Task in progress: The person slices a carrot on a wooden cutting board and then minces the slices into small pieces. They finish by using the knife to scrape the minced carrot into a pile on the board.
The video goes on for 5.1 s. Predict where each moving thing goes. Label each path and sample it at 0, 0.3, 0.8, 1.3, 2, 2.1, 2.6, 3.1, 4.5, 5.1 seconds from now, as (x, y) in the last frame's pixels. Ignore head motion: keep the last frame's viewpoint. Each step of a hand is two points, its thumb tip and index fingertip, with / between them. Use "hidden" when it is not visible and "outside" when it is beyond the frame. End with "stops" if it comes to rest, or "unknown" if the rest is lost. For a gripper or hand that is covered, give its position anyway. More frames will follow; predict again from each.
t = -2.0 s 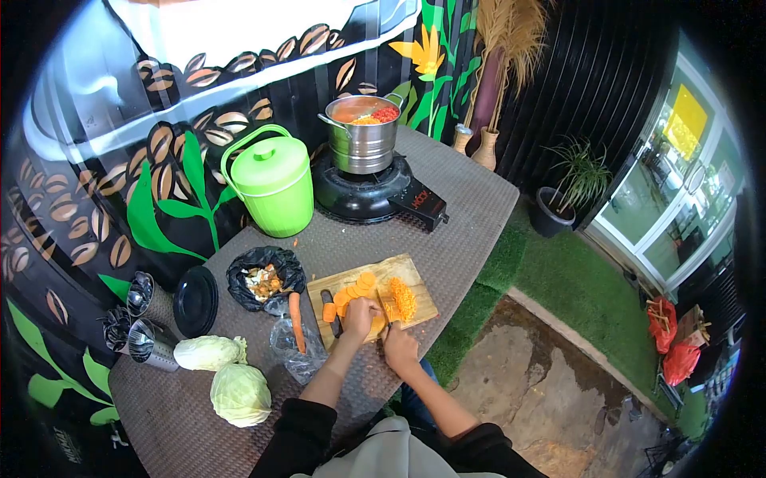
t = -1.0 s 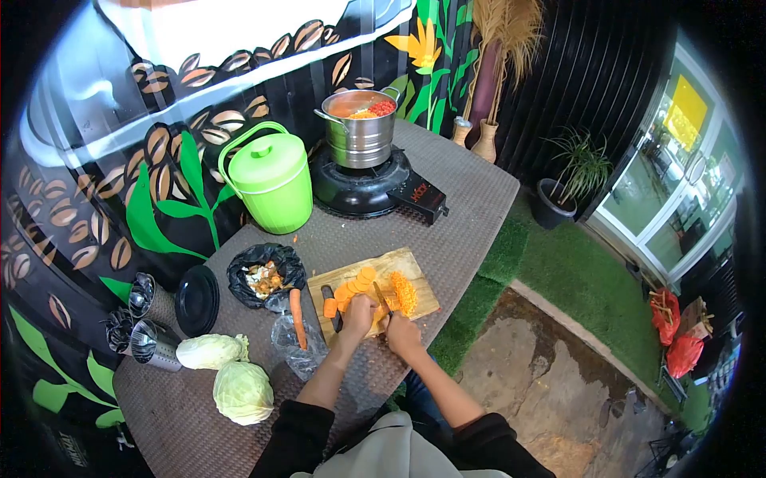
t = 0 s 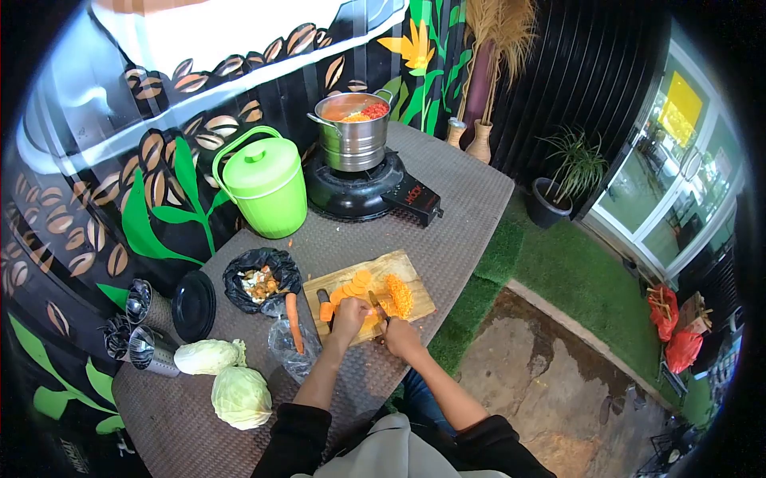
black-handled kitchen knife: (382, 312) (377, 310) (377, 309) (393, 310) (407, 308) (407, 311) (398, 314) (396, 312) (393, 317) (402, 314)
bunch of carrot slices: (371, 318) (370, 319) (371, 316) (372, 316) (386, 313) (387, 311) (389, 312) (388, 314) hidden hidden
left hand: (367, 311)/(369, 308) (370, 311)/(368, 309) (370, 309)/(366, 305) (373, 311)/(369, 306) (395, 315)/(391, 310) (394, 312)/(390, 309) (389, 311)/(388, 309) (389, 312)/(388, 310) (371, 307)/(367, 306) (389, 315)/(391, 304)
right hand: (381, 326)/(393, 327) (379, 325)/(390, 327) (378, 323)/(389, 326) (392, 324)/(403, 327) (408, 320)/(419, 323) (408, 323)/(419, 324) (402, 327)/(413, 327) (396, 321)/(407, 324) (393, 326)/(401, 329) (407, 318)/(405, 333)

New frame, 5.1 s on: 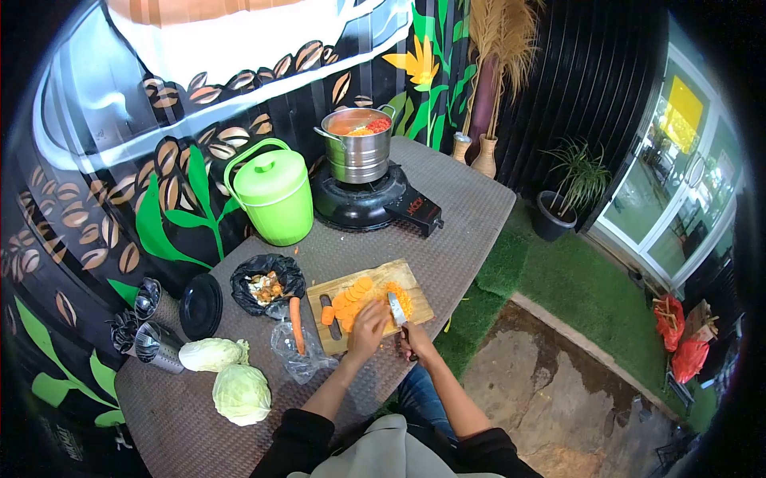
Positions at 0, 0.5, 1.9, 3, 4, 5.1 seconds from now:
left hand: (387, 319)/(389, 308) (396, 321)/(398, 306) (401, 324)/(407, 315) (384, 308)/(379, 307) (368, 284)/(367, 278) (360, 288)/(356, 283)
right hand: (405, 322)/(402, 337) (410, 323)/(409, 337) (413, 334)/(421, 327) (416, 335)/(425, 331) (397, 326)/(404, 327) (397, 328)/(403, 334)

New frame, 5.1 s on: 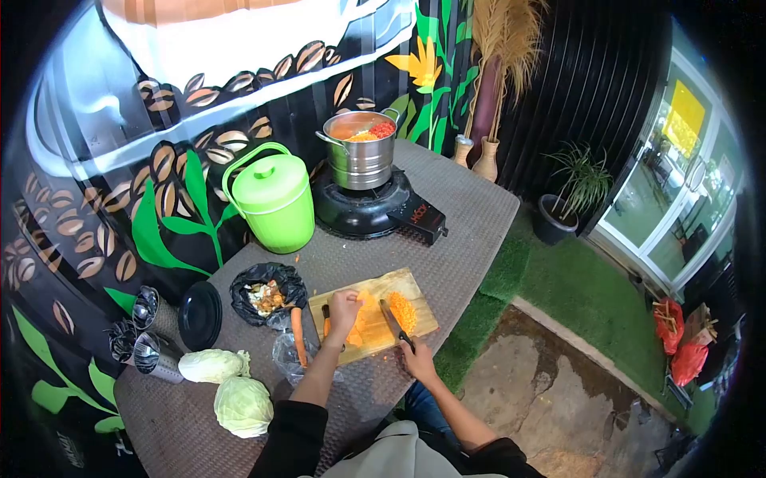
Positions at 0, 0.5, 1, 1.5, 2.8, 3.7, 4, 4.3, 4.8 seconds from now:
stack of round carrot slices: (361, 299) (355, 308) (378, 320) (381, 323) (381, 331) stops
left hand: (364, 300)/(360, 294) (356, 313)/(353, 302) (382, 315)/(382, 315) (382, 322)/(380, 323) stops

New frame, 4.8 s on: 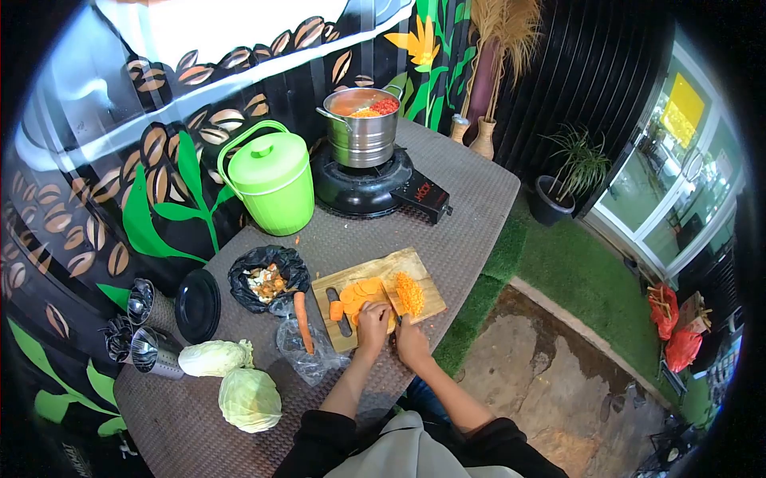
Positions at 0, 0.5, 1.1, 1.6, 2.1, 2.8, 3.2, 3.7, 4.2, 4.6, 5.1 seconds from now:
black-handled kitchen knife: (393, 305) (393, 305) (405, 316) (411, 314) (416, 313) (416, 316) (415, 314) (409, 309) stops
stack of round carrot slices: (389, 317) (390, 317) (387, 312) (389, 310) (397, 301) (398, 297) (392, 305) (393, 309) stops
right hand: (401, 330)/(407, 326) (400, 326)/(407, 321) (413, 337)/(421, 330) (415, 335)/(425, 332) (422, 334)/(429, 329) (423, 335)/(431, 332) (422, 332)/(430, 329) (414, 325)/(422, 321) (414, 325)/(417, 317) (412, 326)/(416, 319) (408, 322)/(415, 317)

